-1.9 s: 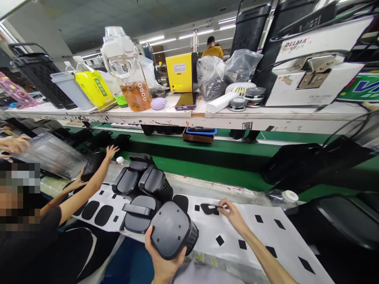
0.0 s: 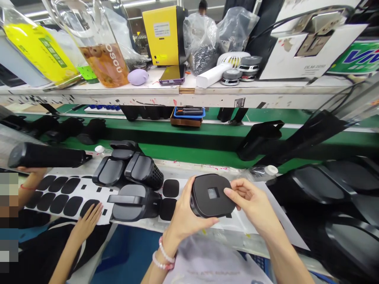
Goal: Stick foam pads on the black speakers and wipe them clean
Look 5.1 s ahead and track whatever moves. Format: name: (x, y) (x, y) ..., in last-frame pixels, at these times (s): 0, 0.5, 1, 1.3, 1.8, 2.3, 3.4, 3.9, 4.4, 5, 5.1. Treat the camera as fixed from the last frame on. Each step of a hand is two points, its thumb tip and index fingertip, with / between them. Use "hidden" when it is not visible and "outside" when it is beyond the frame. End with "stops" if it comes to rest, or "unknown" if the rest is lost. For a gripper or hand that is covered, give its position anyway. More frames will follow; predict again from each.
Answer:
black speaker with handle: (210, 199) (211, 198) (211, 198) (211, 198) (210, 198) (212, 198) (209, 196) (208, 193) (243, 196) (206, 203) (204, 205)
black foam pad with square hole: (214, 195) (213, 194) (213, 195) (213, 195) (212, 195) (214, 195) (207, 191) (183, 183) hidden hidden hidden
left hand: (215, 220)/(193, 177) (216, 221)/(193, 177) (216, 220)/(193, 176) (216, 221)/(193, 176) (217, 222)/(190, 176) (217, 222)/(197, 179) (211, 214)/(192, 176) (203, 219)/(174, 171) (173, 187)/(182, 171) (177, 193)/(176, 193) (179, 196)/(178, 197)
right hand: (223, 187)/(229, 190) (223, 187)/(229, 190) (222, 186)/(227, 189) (222, 186)/(227, 189) (221, 187)/(226, 189) (220, 185)/(226, 190) (226, 192)/(213, 186) (240, 193)/(239, 198) (343, 189)/(335, 214) (254, 191)/(251, 204) (248, 195)/(244, 201)

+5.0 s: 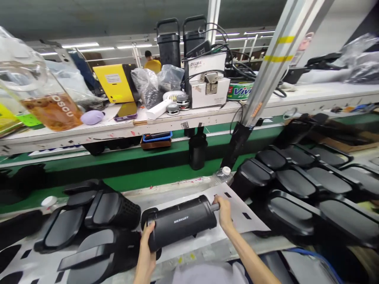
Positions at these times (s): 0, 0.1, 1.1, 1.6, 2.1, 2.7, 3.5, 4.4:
black speaker with handle: (182, 222) (183, 224) (177, 221) (176, 219) (176, 217) (176, 217) (177, 218) hidden
white wiping cloth: hidden hidden (226, 196) (158, 229) (176, 218) (216, 201) (208, 201) (208, 202)
right hand: (217, 194)/(219, 207) (215, 200)/(214, 207) (229, 195)/(227, 190) (170, 236)/(160, 230) (179, 225)/(173, 218) (213, 205)/(212, 200) (200, 211)/(198, 202) (202, 211)/(199, 205)

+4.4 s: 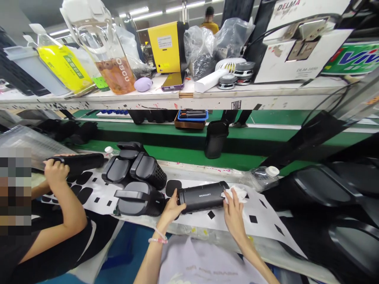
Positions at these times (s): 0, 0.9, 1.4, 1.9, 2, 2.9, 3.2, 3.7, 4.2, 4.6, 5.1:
black speaker with handle: hidden (209, 188) (209, 188) (209, 188) (209, 188) (209, 188) (209, 188) (209, 188) (207, 194) stops
white wiping cloth: (236, 195) (204, 206) (217, 219) (202, 204) (202, 207) (262, 169) (258, 169) (313, 176) (252, 195) (259, 157) (238, 193)
clear plastic bottle with white cap: (264, 177) (264, 177) (264, 177) (264, 177) (264, 177) (264, 177) (254, 179) (265, 165) (266, 158) (248, 168) (247, 164)
right hand: (227, 200)/(224, 194) (225, 207)/(215, 189) (221, 195)/(221, 192) (223, 191)/(225, 191) (223, 191)/(224, 196) (258, 172)/(257, 166) (259, 167)/(266, 165) (335, 174)/(327, 161) (270, 171)/(253, 164) (260, 152)/(268, 155) (236, 183)/(236, 186)

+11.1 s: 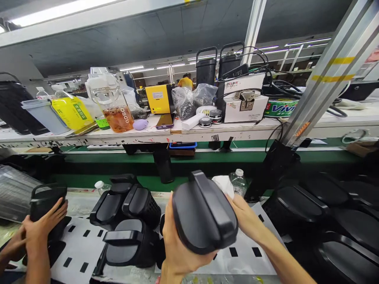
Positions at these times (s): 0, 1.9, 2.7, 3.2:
black speaker with handle: (203, 215) (225, 215) (187, 164) (187, 164)
white wiping cloth: (224, 185) (278, 206) (206, 183) (260, 204)
left hand: (215, 241)/(171, 197) (177, 221)/(185, 216) (174, 249)/(176, 249) (204, 240)/(204, 242)
right hand: (223, 187)/(212, 196) (261, 195)/(265, 212) (196, 184)/(198, 182) (250, 201)/(246, 208)

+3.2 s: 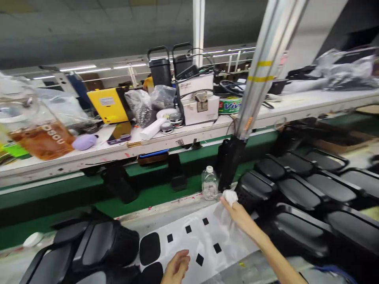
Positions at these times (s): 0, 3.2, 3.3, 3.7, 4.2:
white wiping cloth: (230, 197) hidden hidden (264, 229) (270, 230)
black speaker with handle: hidden (219, 229) (218, 225) (219, 213) (228, 211)
left hand: (187, 254)/(188, 253) outside/(142, 210) outside/(139, 213) (155, 276)/(140, 212) (160, 270)/(156, 210)

